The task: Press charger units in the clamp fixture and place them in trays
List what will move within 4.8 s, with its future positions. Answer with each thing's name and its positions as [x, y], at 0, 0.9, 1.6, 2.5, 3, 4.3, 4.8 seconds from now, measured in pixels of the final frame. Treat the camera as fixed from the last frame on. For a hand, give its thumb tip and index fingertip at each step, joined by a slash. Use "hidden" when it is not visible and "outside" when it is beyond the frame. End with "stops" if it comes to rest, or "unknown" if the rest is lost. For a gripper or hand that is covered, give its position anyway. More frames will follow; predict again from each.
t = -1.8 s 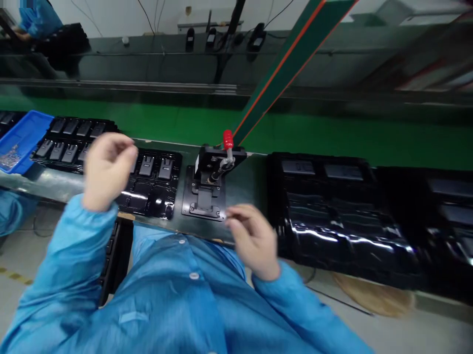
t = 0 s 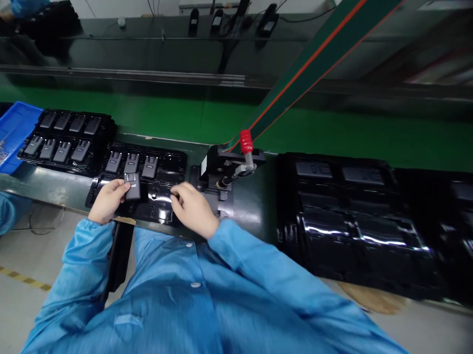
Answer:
black charger unit: [132, 186] [130, 190] [151, 201] [162, 210] [166, 212] [182, 226] [196, 227]
left hand: [131, 183]/[127, 190] [131, 187]/[131, 192] [152, 198]/[150, 201] [162, 207]/[160, 210] [167, 211]/[163, 212] [178, 214]/[174, 217] [196, 225]/[190, 223]
right hand: [174, 196]/[171, 194] [169, 164]/[167, 165] [168, 196]/[168, 195] [171, 200]/[173, 202] [175, 199]/[176, 202] [185, 204]/[189, 210] [202, 210]/[202, 214]

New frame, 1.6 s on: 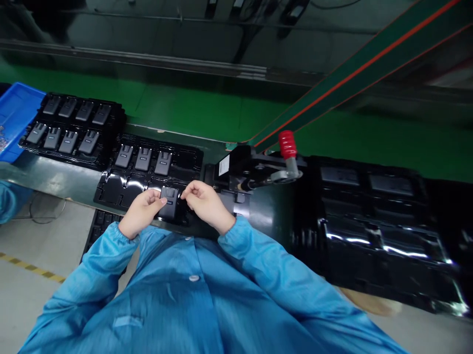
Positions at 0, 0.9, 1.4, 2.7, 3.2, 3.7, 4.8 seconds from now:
black charger unit: [169, 203] [181, 214] [186, 217] [203, 231] [221, 234] [221, 235] [228, 236]
left hand: [168, 199]/[164, 201] [180, 210]/[175, 211] [186, 214]/[180, 214] [195, 216]/[188, 218] [217, 230]/[207, 226] [221, 231]/[210, 229] [236, 229]/[216, 228]
right hand: [185, 196]/[185, 196] [191, 203]/[191, 204] [194, 201]/[194, 204] [206, 208]/[206, 212] [224, 215]/[221, 217] [231, 219]/[226, 220] [235, 218]/[231, 222]

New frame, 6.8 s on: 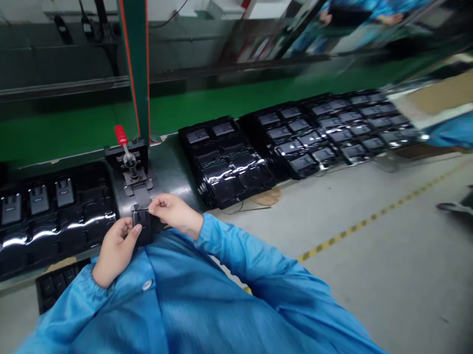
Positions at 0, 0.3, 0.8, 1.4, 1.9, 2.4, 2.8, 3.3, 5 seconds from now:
black charger unit: [142, 225] [142, 227] [143, 226] [144, 206] [144, 198] [143, 197] [142, 198] [139, 197] hidden
left hand: [141, 224]/[139, 226] [140, 225]/[138, 227] [140, 223]/[138, 226] [142, 204]/[138, 213] [143, 198]/[136, 208] [142, 195]/[136, 206] [142, 194]/[133, 205] [126, 211]/[126, 215] unknown
right hand: [150, 210]/[150, 212] [149, 211]/[152, 212] [150, 211]/[151, 211] [150, 222]/[147, 199] [151, 212]/[147, 194] [150, 209]/[147, 191] [149, 208]/[147, 192] [115, 132]/[118, 123] [123, 214]/[122, 205]

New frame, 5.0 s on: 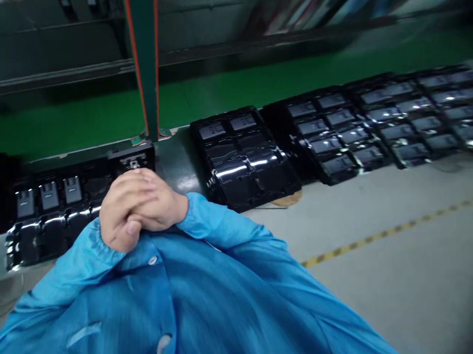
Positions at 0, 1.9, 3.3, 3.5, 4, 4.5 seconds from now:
black charger unit: [72, 189] [72, 189] [79, 190] [79, 193] [95, 202] [143, 208]
right hand: [124, 224]/[124, 212] [264, 135]/[264, 134] unknown

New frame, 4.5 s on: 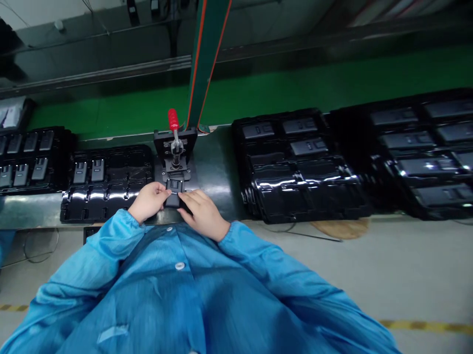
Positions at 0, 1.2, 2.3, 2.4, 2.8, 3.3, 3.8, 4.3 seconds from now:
black charger unit: [172, 195] [177, 185] [172, 184] [172, 184] [175, 184] stops
left hand: [171, 190]/[166, 196] [175, 182]/[168, 187] [140, 161]/[144, 157] [154, 168]/[159, 160] [197, 194]/[208, 182] [191, 203]/[202, 187] [169, 190]/[168, 185] [175, 183]/[170, 178]
right hand: [180, 208]/[175, 195] [186, 196]/[181, 185] [166, 162]/[176, 180] [165, 187]/[176, 194] [158, 204]/[157, 200] unknown

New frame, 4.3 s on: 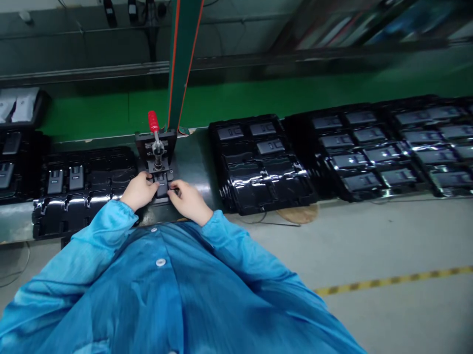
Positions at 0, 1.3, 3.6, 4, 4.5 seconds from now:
black charger unit: [161, 185] [167, 211] [236, 153] stops
black charger unit: [76, 177] [76, 177] [78, 179] [83, 180] [145, 194]
left hand: [158, 183]/[154, 179] [167, 205]/[160, 199] [81, 178]/[74, 182] [84, 179]/[79, 186] [147, 192]/[141, 198]
right hand: [170, 190]/[170, 187] [171, 205]/[173, 197] [248, 164]/[247, 160] [175, 209]/[168, 203] [155, 217]/[150, 200]

